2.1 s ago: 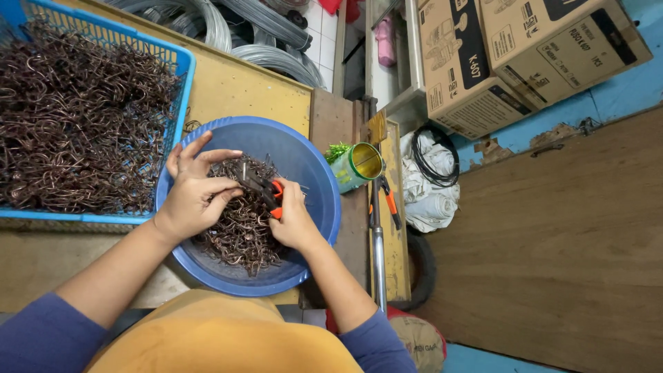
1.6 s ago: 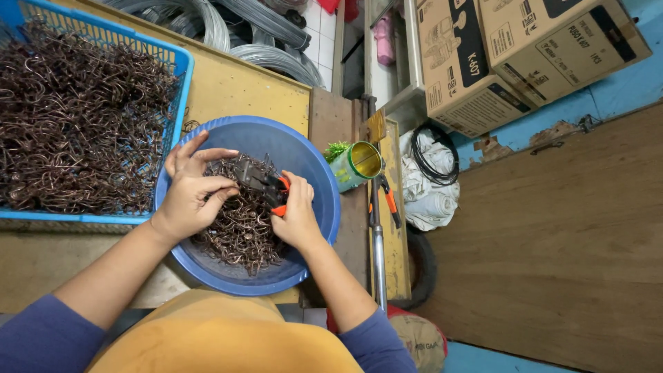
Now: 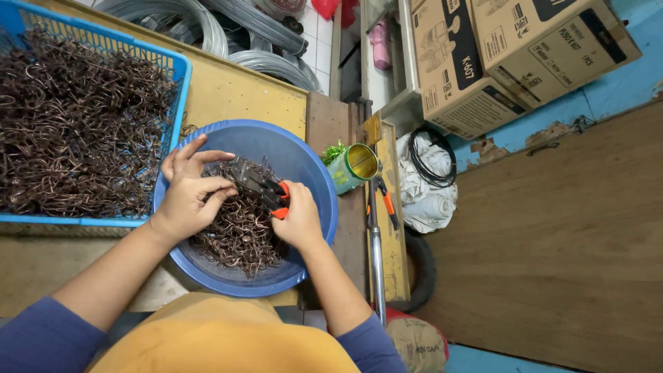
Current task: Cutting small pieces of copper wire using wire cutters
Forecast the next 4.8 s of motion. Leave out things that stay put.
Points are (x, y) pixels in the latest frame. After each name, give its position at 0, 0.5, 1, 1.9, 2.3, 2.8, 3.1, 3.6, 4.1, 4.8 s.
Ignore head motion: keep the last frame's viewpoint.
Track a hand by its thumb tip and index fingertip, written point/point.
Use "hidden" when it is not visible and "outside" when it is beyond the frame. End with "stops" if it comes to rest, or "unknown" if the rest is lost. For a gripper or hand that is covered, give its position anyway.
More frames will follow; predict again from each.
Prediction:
orange-handled wire cutters: (266, 191) (264, 192) (264, 192) (268, 189) (267, 186) (267, 187) (267, 190) (265, 192) (262, 195) (290, 186)
left hand: (238, 190)/(232, 191) (238, 187)/(231, 186) (235, 182)/(229, 179) (237, 185)/(232, 189) (237, 186)/(231, 190) (238, 187)/(232, 186) (239, 188)/(232, 190) (237, 185)/(231, 183) (234, 180)/(228, 178) (199, 159)/(183, 141)
right hand: (278, 216)/(280, 184) (272, 215)/(275, 194) (266, 226)/(282, 186) (279, 213)/(275, 201) (279, 218)/(274, 196) (278, 215)/(281, 197) (276, 216)/(276, 183) (274, 217)/(279, 200) (273, 218)/(280, 207) (286, 208)/(294, 201)

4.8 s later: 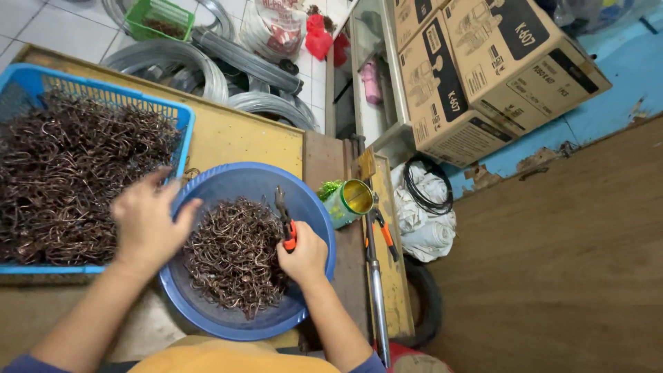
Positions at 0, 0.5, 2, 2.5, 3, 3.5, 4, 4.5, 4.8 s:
small copper wire piece: hidden hidden hidden (128, 204) (133, 202) (239, 211) (238, 220) (239, 220) (236, 203)
left hand: (197, 200)/(183, 183) (133, 231)/(131, 219) (136, 212)/(130, 209) (130, 211)/(126, 193) (134, 205)/(130, 196) (231, 213)/(240, 206) (240, 226)/(237, 218) (239, 221)/(241, 222) (236, 209)/(233, 198)
right hand: (282, 244)/(289, 237) (279, 246)/(288, 251) (280, 245)/(288, 248) (280, 246)/(288, 248) (281, 246)/(290, 248) (283, 243)/(289, 235) (280, 250)/(284, 223) stops

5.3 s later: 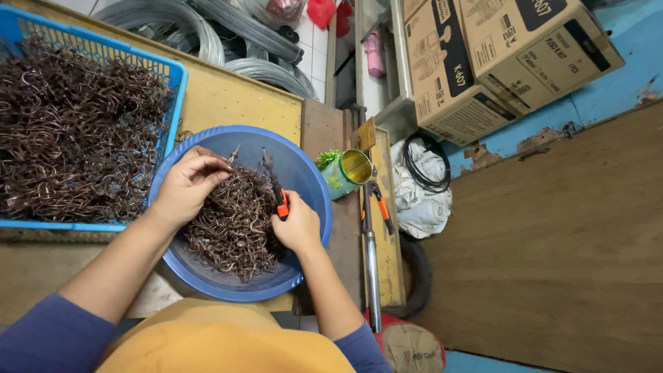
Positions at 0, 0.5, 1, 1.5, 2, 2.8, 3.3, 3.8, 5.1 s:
orange-handled wire cutters: (278, 192) (275, 191) (268, 196) stops
small copper wire piece: (233, 159) (241, 170) (245, 178) (243, 180) (241, 178) stops
left hand: (229, 174)/(228, 168) (240, 182)/(236, 178) (243, 187)/(237, 185) (241, 189)/(237, 187) (239, 187)/(235, 184) (237, 186)/(234, 183) (239, 189)/(234, 185) (235, 185)/(232, 181) (233, 186)/(230, 184)

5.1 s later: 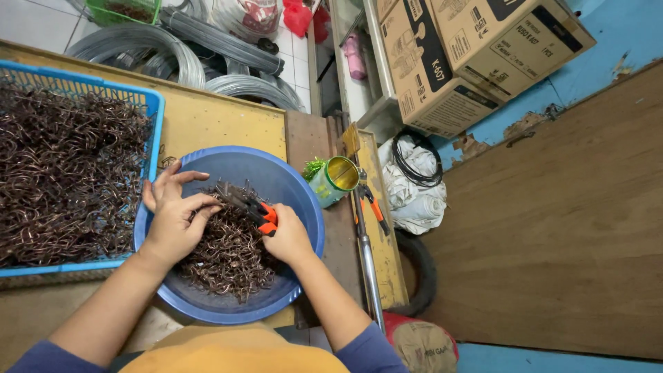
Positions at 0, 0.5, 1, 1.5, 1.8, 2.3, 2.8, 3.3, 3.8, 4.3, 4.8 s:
small copper wire piece: hidden hidden hidden hidden hidden hidden hidden (108, 189) (84, 197) (92, 200) (98, 203)
left hand: (220, 207)/(217, 205) (217, 202)/(213, 198) (218, 203)/(213, 200) (231, 220)/(230, 216) (208, 202)/(209, 191) (119, 222)/(109, 209) (118, 212)/(112, 201) (95, 204)/(104, 187) (70, 208)/(81, 193) (114, 219)/(103, 196) (99, 208)/(94, 203)
right hand: (265, 237)/(268, 215) (265, 234)/(267, 223) (263, 237)/(269, 229) (270, 229)/(279, 209) (269, 232)/(275, 211) (270, 234)/(269, 224) stops

